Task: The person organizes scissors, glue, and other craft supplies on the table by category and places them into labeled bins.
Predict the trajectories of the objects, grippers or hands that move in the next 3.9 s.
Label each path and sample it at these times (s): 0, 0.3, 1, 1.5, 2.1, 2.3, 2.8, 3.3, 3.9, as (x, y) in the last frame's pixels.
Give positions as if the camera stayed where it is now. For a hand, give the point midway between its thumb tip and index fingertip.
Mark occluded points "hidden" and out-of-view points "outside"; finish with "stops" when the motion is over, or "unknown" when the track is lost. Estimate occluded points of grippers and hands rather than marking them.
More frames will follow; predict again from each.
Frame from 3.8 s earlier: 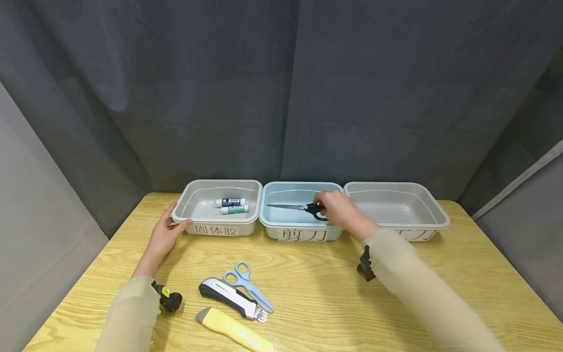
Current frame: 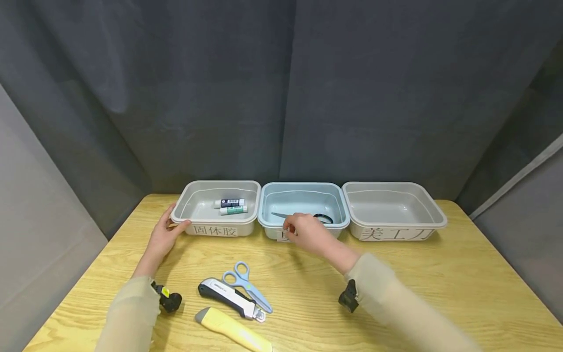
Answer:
light blue scissors: (247, 286) (247, 286) (247, 286) (256, 276) (259, 274) (260, 274) (269, 259) (282, 240) (296, 217)
right hand: (294, 230) (280, 247) (263, 284) (275, 277) (278, 274) (280, 271) (287, 256) (299, 238) (314, 215)

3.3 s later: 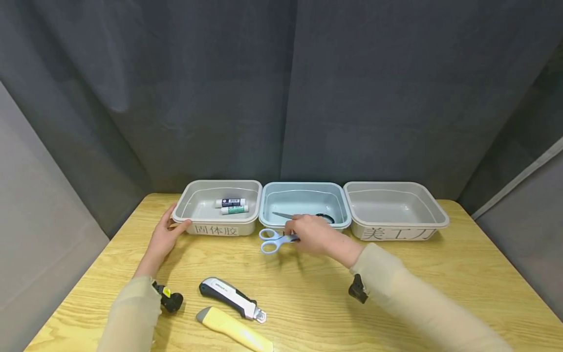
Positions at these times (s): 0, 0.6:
light blue scissors: (283, 240) (298, 217)
right hand: (300, 238) (315, 215)

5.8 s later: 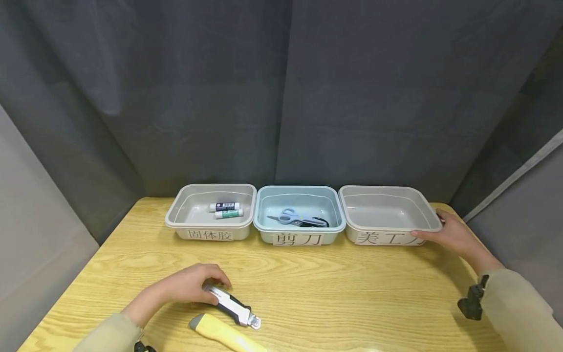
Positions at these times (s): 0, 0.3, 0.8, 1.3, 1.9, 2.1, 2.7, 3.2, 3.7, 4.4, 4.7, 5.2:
black and white utility knife: (228, 304) (227, 304) (239, 296) (269, 283) (295, 272) (300, 264) (327, 246) (339, 229) (354, 215) (365, 205) (371, 203) (382, 202)
left hand: (235, 292) (232, 296) (240, 289) (268, 276) (293, 267) (299, 260) (323, 242) (336, 228) (349, 215) (360, 204) (366, 203) (376, 205)

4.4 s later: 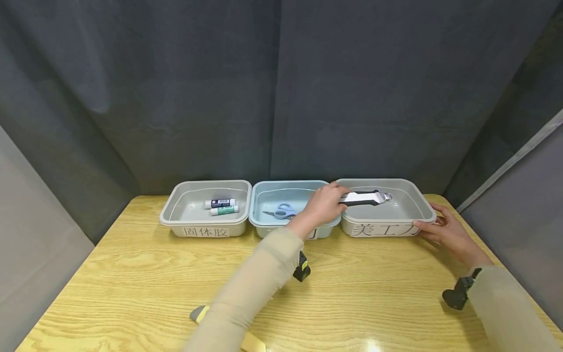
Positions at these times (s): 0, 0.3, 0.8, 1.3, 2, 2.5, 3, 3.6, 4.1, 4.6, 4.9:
black and white utility knife: (359, 198) (365, 196) (375, 196) (378, 206) (371, 217) stops
left hand: (355, 197) (360, 197) (370, 198) (373, 210) (366, 209) (365, 201) (356, 200) (349, 206) (336, 216) (324, 224) (315, 230)

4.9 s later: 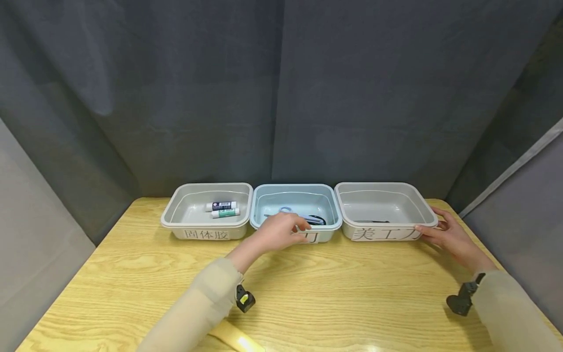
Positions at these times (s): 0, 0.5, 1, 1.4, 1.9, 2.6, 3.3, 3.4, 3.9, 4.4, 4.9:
yellow utility knife: (228, 333) (228, 333) (228, 333) (228, 333) (228, 333) (232, 335) (230, 334) (230, 334) (238, 327) (259, 312) (289, 291)
left hand: (316, 233) (304, 244) (286, 261) (275, 267) (261, 282) (243, 312) (226, 322) (226, 321) (233, 318) (252, 306) (278, 287)

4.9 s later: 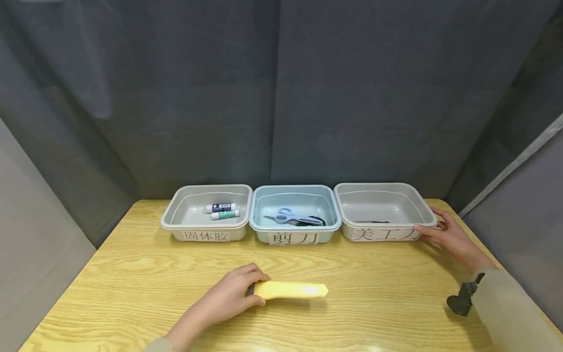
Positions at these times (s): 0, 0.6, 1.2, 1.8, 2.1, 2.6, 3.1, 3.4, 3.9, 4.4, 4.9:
yellow utility knife: (285, 289) (310, 272) (330, 249) (343, 229) (349, 220) (352, 215) (354, 210) (360, 208) (372, 206) (376, 209) (368, 215)
left hand: (277, 288) (301, 270) (320, 248) (333, 230) (338, 224) (343, 218) (345, 213) (350, 210) (363, 209) (369, 213) (366, 215)

